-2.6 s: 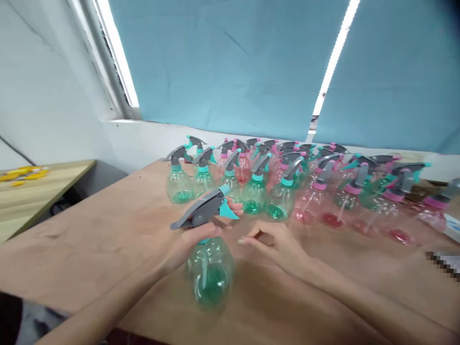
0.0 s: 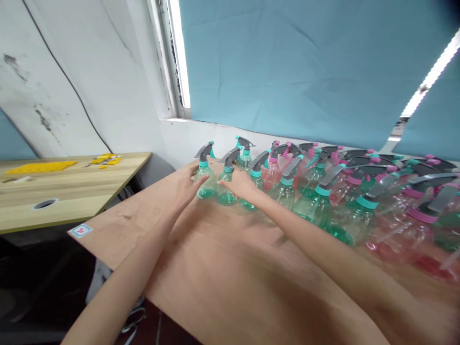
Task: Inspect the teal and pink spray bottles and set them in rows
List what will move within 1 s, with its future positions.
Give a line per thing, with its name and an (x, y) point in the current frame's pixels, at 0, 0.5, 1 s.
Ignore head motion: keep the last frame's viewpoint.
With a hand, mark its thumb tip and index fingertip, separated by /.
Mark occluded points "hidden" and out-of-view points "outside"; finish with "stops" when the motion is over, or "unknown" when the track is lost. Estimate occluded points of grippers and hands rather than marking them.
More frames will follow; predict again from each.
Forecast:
teal spray bottle with gray trigger head: (227, 183) (221, 202) (272, 278)
left hand: (206, 173)/(203, 166) (197, 173)/(195, 169) (291, 239)/(287, 213)
right hand: (219, 182)/(230, 171) (213, 206)/(225, 182) (243, 278)/(250, 246)

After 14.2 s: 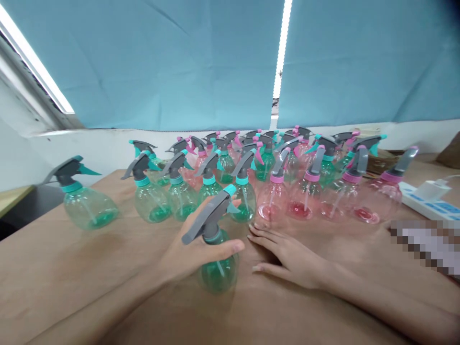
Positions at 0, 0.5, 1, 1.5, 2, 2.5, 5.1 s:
teal spray bottle with gray trigger head: (217, 249) (208, 257) (104, 271) (94, 229) (113, 212) (113, 209) (125, 196)
teal spray bottle with gray trigger head: (149, 194) (149, 194) (149, 194) (149, 194) (152, 203) (146, 206) (223, 255)
left hand: (244, 238)/(239, 200) (227, 268)/(220, 217) (124, 275)/(126, 241) (100, 228)/(99, 216) (118, 213)/(109, 202) (115, 208)/(108, 196) (235, 233)/(241, 224)
right hand: (256, 273)/(248, 236) (246, 255)/(242, 240) (171, 245)/(173, 231) (131, 214)/(156, 193) (139, 203)/(152, 198) (129, 210)/(149, 204) (265, 273)/(255, 234)

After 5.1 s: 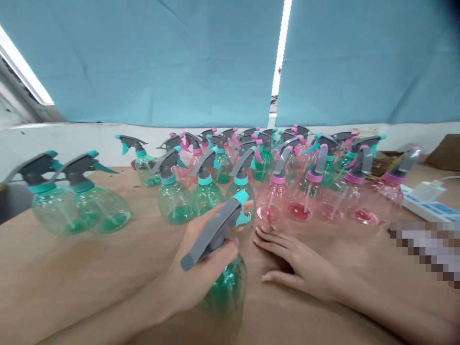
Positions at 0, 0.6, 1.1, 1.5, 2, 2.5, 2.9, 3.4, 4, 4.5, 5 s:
left hand: (235, 241)/(242, 230) (234, 240)/(247, 223) (237, 244)/(249, 224) (237, 245)/(254, 223) (234, 245)/(253, 229) (233, 239)/(243, 229) (238, 236)/(249, 223) (234, 241)/(250, 211) (239, 233)/(249, 210) (239, 233)/(243, 222) (237, 233)/(251, 221)

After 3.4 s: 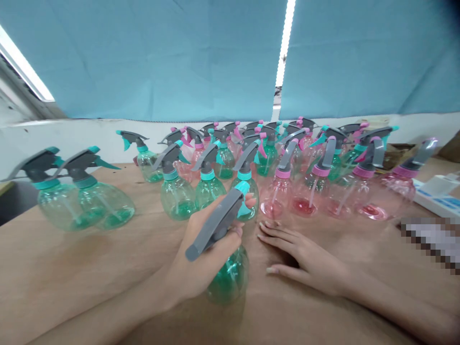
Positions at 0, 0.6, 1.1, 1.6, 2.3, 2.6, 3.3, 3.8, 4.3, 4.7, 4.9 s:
left hand: (238, 236)/(253, 206) (243, 229)/(253, 205) (243, 228)/(246, 218) (241, 228)/(255, 216) (236, 228)/(247, 215) (239, 229)/(251, 201) (239, 233)/(253, 202) unknown

